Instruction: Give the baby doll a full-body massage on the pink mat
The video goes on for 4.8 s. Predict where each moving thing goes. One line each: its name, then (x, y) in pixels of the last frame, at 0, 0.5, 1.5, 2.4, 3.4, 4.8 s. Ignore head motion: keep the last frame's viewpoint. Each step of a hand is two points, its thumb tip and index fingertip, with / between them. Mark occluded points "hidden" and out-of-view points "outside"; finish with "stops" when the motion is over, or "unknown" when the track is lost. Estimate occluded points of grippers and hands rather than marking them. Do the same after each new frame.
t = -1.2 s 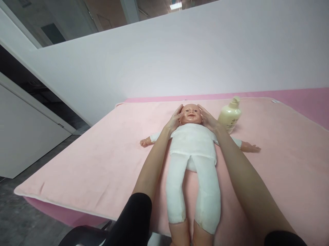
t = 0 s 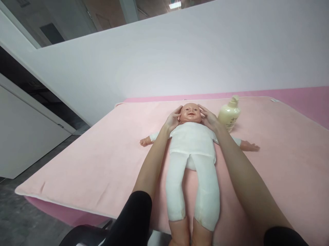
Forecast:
left hand: (182, 115)/(181, 105) (195, 99)/(196, 92) (216, 105)/(233, 102) (215, 104)/(235, 100) (217, 103)/(235, 99) (217, 122)/(221, 126)
right hand: (199, 111)/(197, 105) (231, 74)/(223, 76) (232, 93)/(227, 102) (230, 96)/(227, 102) (231, 93)/(227, 100) (240, 91)/(233, 96)

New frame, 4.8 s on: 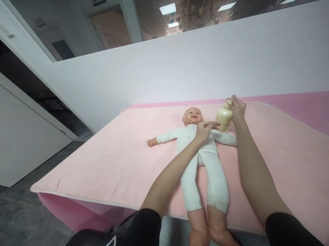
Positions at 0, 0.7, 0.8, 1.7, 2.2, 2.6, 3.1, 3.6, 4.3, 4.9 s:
left hand: (216, 122)/(220, 125) (204, 146)/(208, 144) (204, 145)/(207, 139) (178, 137)/(183, 129) (178, 136)/(183, 130) (179, 136)/(183, 130) (188, 143)/(195, 143) (207, 148)/(209, 139) (193, 135)/(186, 127) (182, 133)/(184, 129)
right hand: (234, 96)/(228, 100) (225, 119)/(223, 117) (225, 120)/(224, 116) (192, 145)/(189, 148) (184, 145)/(183, 134) (190, 135)/(206, 125) (209, 131)/(206, 128) (209, 131)/(206, 128) (209, 131)/(206, 128) (194, 147)/(186, 147)

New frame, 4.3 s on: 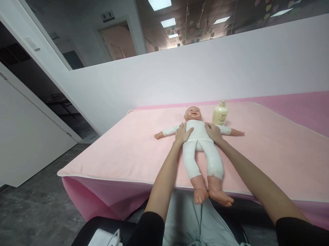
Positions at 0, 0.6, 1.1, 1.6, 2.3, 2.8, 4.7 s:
left hand: (193, 128)/(187, 123) (184, 128)/(185, 124) (184, 128)/(185, 124) (188, 134)/(196, 133) (202, 131)/(198, 124) (188, 126)/(186, 123) (161, 129)/(161, 130)
right hand: (206, 125)/(204, 123) (193, 136)/(187, 137) (189, 130)/(192, 123) (211, 126)/(210, 128) (211, 127)/(209, 126) (193, 135)/(189, 138) (229, 125)/(232, 129)

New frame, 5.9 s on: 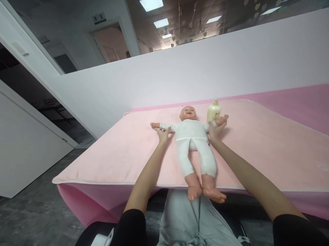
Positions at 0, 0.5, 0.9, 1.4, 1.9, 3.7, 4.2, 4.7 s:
left hand: (168, 127)/(156, 123) (177, 130)/(181, 122) (177, 130)/(179, 121) unknown
right hand: (210, 122)/(225, 117) (198, 127)/(193, 120) (199, 127)/(198, 118) (214, 122)/(228, 118) (218, 124)/(232, 119) (206, 125)/(210, 115) (218, 123)/(234, 121) (210, 123)/(221, 112)

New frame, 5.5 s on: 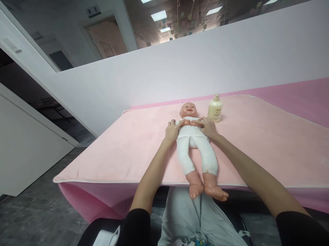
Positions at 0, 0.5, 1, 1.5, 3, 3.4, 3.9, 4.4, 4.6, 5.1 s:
left hand: (177, 127)/(184, 120) (177, 127)/(183, 119) (164, 125)/(152, 121) (171, 125)/(163, 115) (182, 125)/(184, 119) (182, 126)/(181, 118) (165, 121)/(164, 120) (155, 123)/(157, 122) (156, 122)/(158, 121) (161, 122)/(159, 121)

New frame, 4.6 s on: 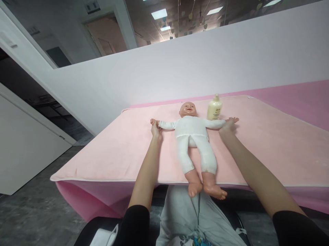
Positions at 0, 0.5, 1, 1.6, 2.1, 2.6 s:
left hand: (155, 121)/(157, 120) (160, 121)/(159, 120) (179, 124)/(179, 118) (180, 126)/(184, 119) (168, 120)/(167, 116) unknown
right hand: (231, 119)/(232, 117) (229, 118)/(234, 116) (198, 122)/(196, 118) (195, 123)/(194, 120) unknown

